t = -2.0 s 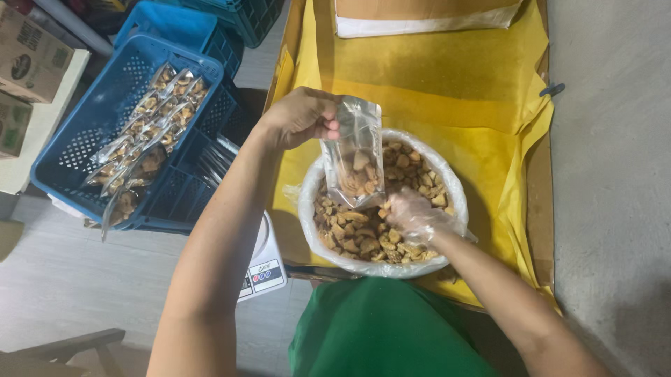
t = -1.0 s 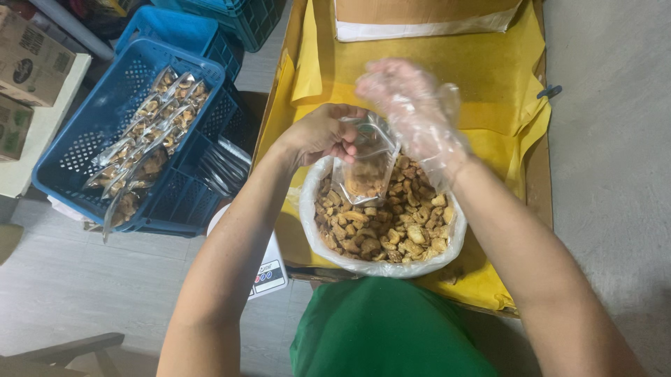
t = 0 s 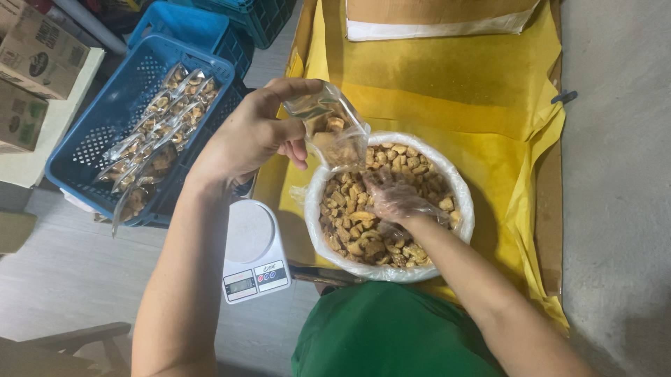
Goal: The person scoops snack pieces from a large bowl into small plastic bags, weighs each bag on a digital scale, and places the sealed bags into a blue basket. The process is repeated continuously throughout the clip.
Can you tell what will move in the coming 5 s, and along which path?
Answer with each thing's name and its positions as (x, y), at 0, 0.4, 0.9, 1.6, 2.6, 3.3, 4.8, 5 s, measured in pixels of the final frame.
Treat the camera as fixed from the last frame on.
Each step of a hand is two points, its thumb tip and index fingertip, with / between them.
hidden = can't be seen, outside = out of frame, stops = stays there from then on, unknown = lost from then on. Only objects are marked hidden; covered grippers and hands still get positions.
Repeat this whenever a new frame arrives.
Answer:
clear plastic snack pouch: (333, 128) (339, 145) (380, 177) (389, 179) (384, 181) (392, 178) (383, 171) (378, 170)
left hand: (298, 135)/(318, 88) (310, 156)/(330, 110) (367, 179)/(379, 138) (373, 170)/(383, 140) (366, 185)/(382, 145) (380, 163)/(389, 135) (368, 174)/(386, 146) (358, 162)/(375, 135)
right hand: (364, 211)/(367, 177) (386, 210)/(365, 193) (441, 138)/(443, 110) (407, 226)/(411, 203) (433, 150)/(443, 132) (395, 117)/(406, 93) (424, 139)/(419, 117) (437, 118)/(439, 83)

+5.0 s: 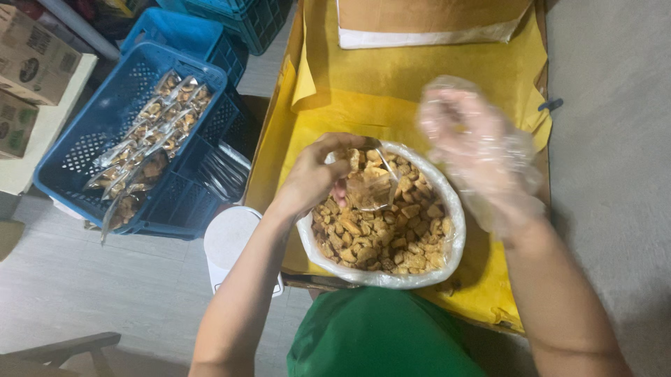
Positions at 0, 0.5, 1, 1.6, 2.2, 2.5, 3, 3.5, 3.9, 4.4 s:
clear plastic snack pouch: (367, 178) (289, 180) (197, 222) (173, 236) (173, 236) (173, 236) (194, 238) (202, 236) (213, 231) (195, 250)
left hand: (348, 170)/(364, 143) (260, 184)/(277, 156) (171, 230)/(170, 205) (129, 329)/(119, 311) (104, 273)/(90, 261) (118, 250)/(102, 238) (169, 232)/(166, 219) (181, 215)/(173, 208) (185, 222)/(172, 219) (210, 221)/(185, 188)
right hand: (422, 127)/(424, 93) (401, 187)/(398, 176) (357, 177)/(359, 168) (337, 128)/(343, 127) (356, 130)/(357, 134) (357, 163)/(353, 157) (331, 208)/(330, 195) (371, 192)/(370, 186) (409, 198)/(415, 189) (409, 195)/(414, 189)

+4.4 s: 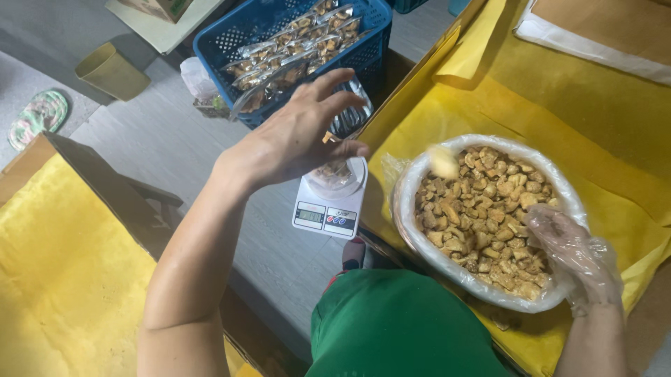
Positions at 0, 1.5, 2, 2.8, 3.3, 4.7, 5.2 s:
clear plastic snack pouch: (333, 170) (333, 170) (338, 153) (496, 264) (532, 284) (524, 282) (520, 286)
left hand: (362, 151)/(347, 110) (375, 152)/(380, 99) (329, 143)/(324, 137) (525, 194)/(549, 200) (545, 198)/(569, 189) (499, 241)/(544, 243) (515, 257)/(504, 234)
right hand: (535, 223)/(538, 219) (526, 221)/(531, 212) (511, 212)/(543, 190) (558, 226)/(548, 189) (600, 249)/(571, 206) (577, 250)/(560, 201) (550, 258)/(536, 218)

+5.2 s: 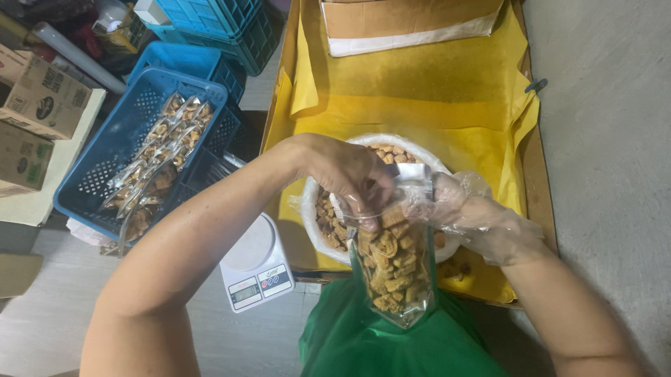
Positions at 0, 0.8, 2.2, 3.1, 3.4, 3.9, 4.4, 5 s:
clear plastic snack pouch: (393, 249) (383, 249) (303, 229) (182, 141) (176, 142) stops
clear plastic snack pouch: hidden hidden hidden hidden hidden hidden (215, 199) (300, 165)
left hand: (373, 231)/(366, 216) (373, 196)/(360, 193) (271, 202)/(283, 189) (182, 149)/(183, 131) (177, 168)/(158, 146) (218, 190)/(214, 199) (210, 197)/(212, 200) (356, 184)/(349, 186)
right hand: (400, 216)/(379, 192) (377, 191)/(371, 185) (297, 177)/(289, 181) (190, 130)/(185, 127) (203, 139)/(191, 130) (243, 136)/(236, 130) (272, 145)/(270, 139) (355, 173)/(353, 170)

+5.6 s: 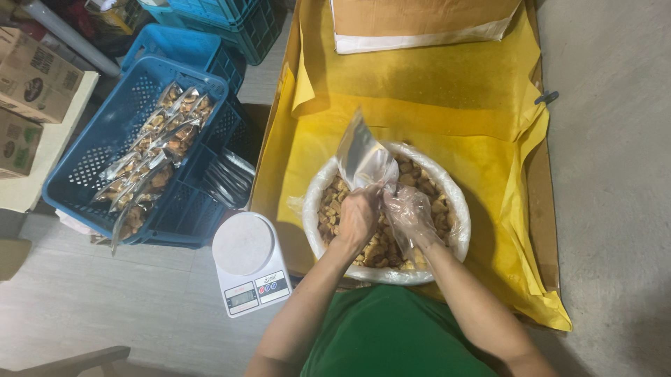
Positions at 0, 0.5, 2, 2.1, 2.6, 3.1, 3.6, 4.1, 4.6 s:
clear plastic snack pouch: (365, 157) (360, 156) (385, 184) (385, 185) (383, 192) (373, 190) (372, 196) (374, 194) (392, 187)
left hand: (375, 193)/(380, 188) (371, 207)/(383, 180) (316, 174)/(322, 164) (323, 175)/(329, 161) (344, 187)/(328, 140) (327, 172)/(325, 163) (326, 174)/(321, 174) (329, 175)/(325, 173) (338, 185)/(335, 180)
right hand: (387, 187)/(387, 196) (388, 183)/(387, 171) (441, 189)/(435, 179) (438, 188)/(433, 178) (419, 197)/(421, 187) (424, 209)/(420, 177) (405, 208)/(398, 192) (402, 208)/(396, 190) (457, 235)/(443, 182)

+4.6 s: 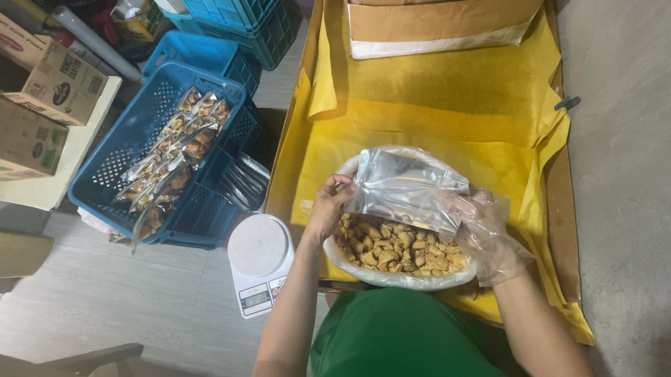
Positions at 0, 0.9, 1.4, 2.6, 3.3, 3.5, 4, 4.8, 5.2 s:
clear plastic snack pouch: (407, 191) (415, 196) (400, 163) (324, 157) (337, 179) (342, 185) (348, 197) (405, 194) (412, 196)
handful of snack pieces: hidden hidden hidden hidden hidden hidden (406, 206) (441, 150) (436, 162)
left hand: (352, 187)/(349, 182) (342, 173)/(351, 185) (391, 179)/(404, 164) (297, 171)/(313, 138) (309, 191)/(327, 160) (314, 198)/(330, 166) (321, 210)/(340, 174) (417, 182)/(414, 155) (419, 185)/(415, 149)
right hand: (475, 239)/(460, 186) (468, 193)/(465, 183) (422, 177)/(407, 171) (391, 179)/(389, 164) (388, 245)/(372, 210) (402, 235)/(381, 203) (407, 210)/(399, 195) (464, 140)/(446, 123) (436, 128)/(427, 110)

